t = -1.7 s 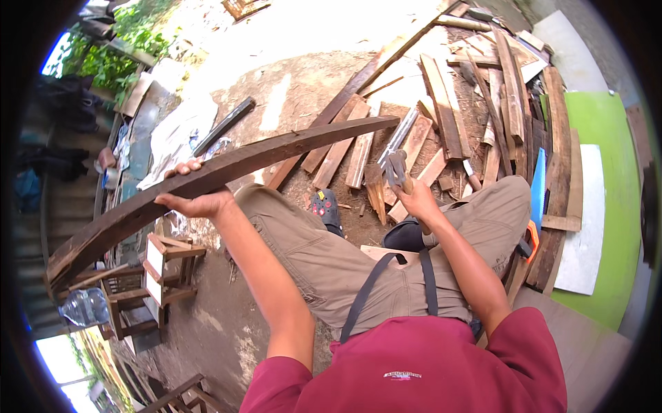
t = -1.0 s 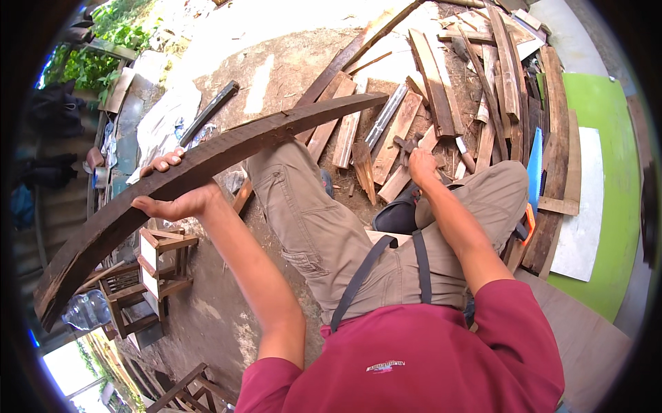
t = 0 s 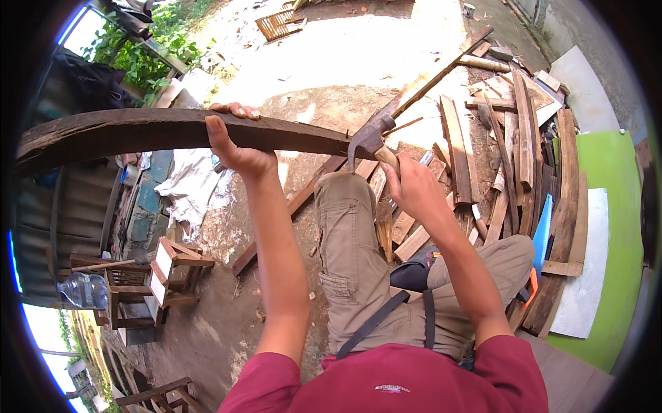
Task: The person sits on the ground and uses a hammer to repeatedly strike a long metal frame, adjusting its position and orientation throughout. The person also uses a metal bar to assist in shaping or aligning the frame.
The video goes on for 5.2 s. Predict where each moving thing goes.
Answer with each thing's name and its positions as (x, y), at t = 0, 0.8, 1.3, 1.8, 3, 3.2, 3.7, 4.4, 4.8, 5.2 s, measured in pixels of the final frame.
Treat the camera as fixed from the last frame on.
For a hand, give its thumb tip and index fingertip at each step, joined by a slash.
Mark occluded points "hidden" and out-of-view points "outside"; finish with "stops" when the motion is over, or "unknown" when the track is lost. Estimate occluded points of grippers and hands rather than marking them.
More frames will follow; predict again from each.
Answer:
long dark wooden beam: (212, 130) (237, 88) (314, 62) (376, 39) (397, 55) (380, 57) (364, 63) (310, 64) (308, 112) (407, 114)
claw hammer with wooden handle: (379, 148) (409, 165) (484, 226) (470, 120) (429, 114) (433, 105) (427, 107) (452, 189) (453, 207) (439, 218)
left hand: (201, 124)/(224, 105) (218, 91)/(250, 66) outside outside outside outside outside outside (224, 44)/(224, 49) (172, 38)/(191, 33)
right hand: (388, 165)/(400, 166) (409, 179)/(412, 170) (474, 237)/(470, 237) (455, 143)/(435, 139) (422, 123)/(423, 143) (430, 120)/(421, 148) (423, 120)/(423, 143) (445, 195)/(443, 208) (440, 209)/(442, 224) (426, 226)/(433, 235)

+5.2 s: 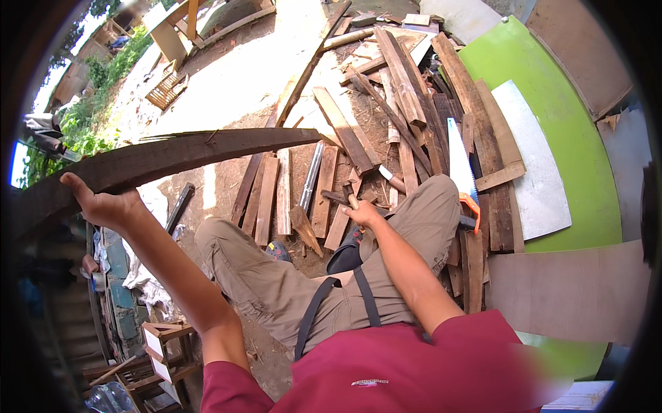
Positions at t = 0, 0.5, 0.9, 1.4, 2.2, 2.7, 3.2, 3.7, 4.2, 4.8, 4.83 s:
long dark wooden beam: (171, 155) (302, 124) (342, 163) (366, 167) (335, 160) stops
claw hammer with wooden handle: (351, 197) (357, 203) (355, 217) (387, 217) (370, 186) (370, 157) (360, 168) (369, 141) (372, 161) (391, 167) (384, 170)
left hand: (67, 178)/(77, 164) (204, 165)/(218, 150) (280, 182)/(293, 179) (321, 192)/(321, 199) (264, 103)/(255, 101) (334, 71)/(324, 66) (297, 106)/(286, 105) (305, 103)/(291, 104) (303, 102)/(290, 104) (318, 99)/(305, 101) (315, 100)/(301, 103)
right hand: (341, 210)/(355, 214) (348, 217)/(363, 220) (349, 233)/(360, 239) (378, 228)/(388, 235) (362, 190)/(362, 205) (366, 166)/(376, 173) (355, 180)/(364, 179) (360, 154)/(370, 162) (361, 170)/(374, 174) (367, 178)/(375, 182) (367, 179)/(375, 183)

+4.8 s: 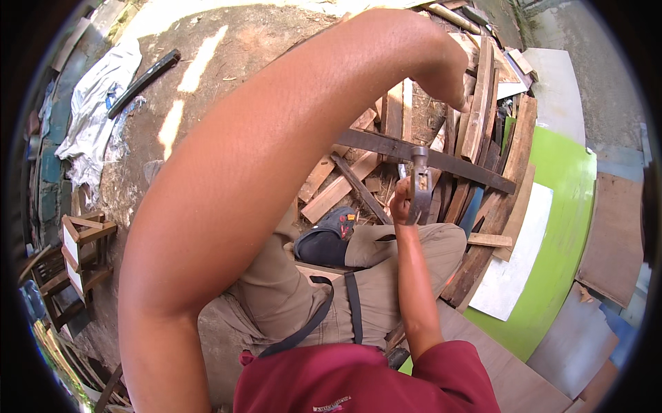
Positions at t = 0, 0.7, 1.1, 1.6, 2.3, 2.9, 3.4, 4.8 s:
claw hammer with wooden handle: (418, 186) (426, 170) (415, 166) (421, 164) (398, 167) (386, 166) (432, 172) (408, 167)
left hand: (463, 113)/(432, 86) (464, 111)/(433, 78) (443, 95)/(417, 72) (455, 94)/(425, 70) (439, 76)/(411, 59) (435, 71)/(403, 49) (440, 82)/(404, 55) (452, 82)/(419, 56)
right hand: (397, 183)/(399, 188) (410, 174)/(409, 180) (402, 172)/(403, 179) (403, 174)/(401, 180) (394, 177)/(402, 185) (382, 179)/(392, 187) (414, 183)/(402, 185) (398, 172)/(400, 173)

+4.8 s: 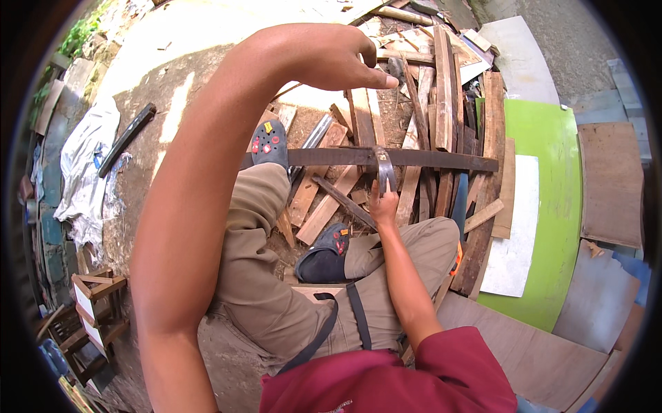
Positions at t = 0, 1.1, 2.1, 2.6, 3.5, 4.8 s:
claw hammer with wooden handle: (383, 172) (394, 140) (400, 123) (371, 178) (356, 187) (369, 217)
left hand: (390, 85)/(357, 67) (386, 88)/(354, 69) (421, 81)/(378, 59) (394, 86)/(355, 62) (346, 65)/(322, 52) (298, 165)/(300, 143)
right hand: (374, 179)/(377, 180) (377, 152)/(380, 161) (378, 151)/(386, 160) (369, 202)/(374, 203) (348, 218)/(351, 228) (356, 234)/(358, 242)

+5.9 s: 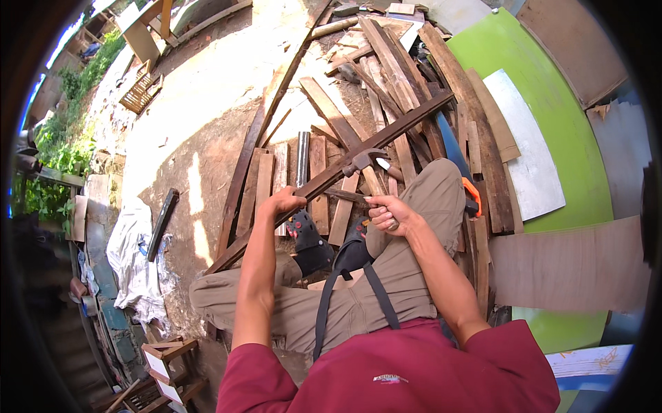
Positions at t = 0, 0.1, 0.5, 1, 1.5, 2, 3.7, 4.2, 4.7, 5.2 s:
long dark wooden beam: (336, 171) (344, 170) (331, 166) (336, 162) (338, 166) (346, 177) (335, 175) (337, 167) (363, 99) (296, 129)
claw hammer with wooden handle: (368, 170) (370, 183) (348, 187) (348, 186) (356, 173) (366, 174) (354, 182) (354, 176) (371, 138) (293, 124)
left hand: (302, 204)/(301, 201) (310, 202)/(309, 201) (303, 194)/(299, 188) (301, 191)/(298, 188) (288, 206)/(278, 199) (278, 235)/(266, 233) (269, 232)/(249, 232) (270, 229)/(249, 228) (304, 201)/(285, 200) (331, 208)/(322, 218)
right hand: (367, 198)/(379, 206) (374, 209)/(386, 215) (358, 204)/(367, 207) (358, 201)/(369, 207) (365, 188)/(377, 195) (373, 187)/(386, 193) (359, 203)/(369, 205) (358, 200)/(365, 202) (379, 189)/(385, 187) (307, 139)/(313, 137)

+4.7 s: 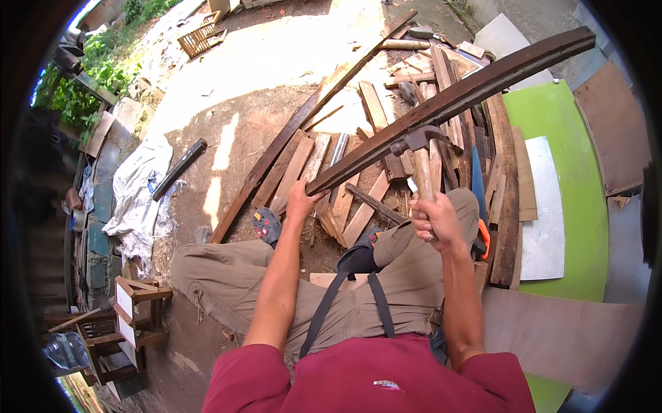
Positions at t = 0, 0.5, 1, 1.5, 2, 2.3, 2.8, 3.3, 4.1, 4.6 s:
long dark wooden beam: (419, 117) (347, 122) (323, 141) (328, 157) (325, 171) (329, 167) (330, 168) stops
claw hammer with wooden handle: (420, 153) (354, 115) (321, 126) (324, 131) (333, 181) (332, 190) (322, 185) (326, 190) (323, 192) (329, 191)
left hand: (327, 192)/(310, 185) (350, 208)/(337, 214) (350, 221)/(341, 232) (353, 227)/(347, 238) (336, 229)/(330, 234) (302, 211)/(305, 216) (310, 176)/(319, 173) (308, 195)/(326, 194) (326, 190)/(334, 188) (316, 175)/(330, 176)
right hand: (412, 201)/(418, 201) (362, 133)/(370, 134) (318, 128)/(324, 126) (321, 126)/(325, 129) (327, 182)/(331, 179) (324, 188)/(328, 186) (329, 178)/(322, 184) (324, 173)/(324, 190) (317, 183)/(319, 193) (392, 216)/(395, 222)

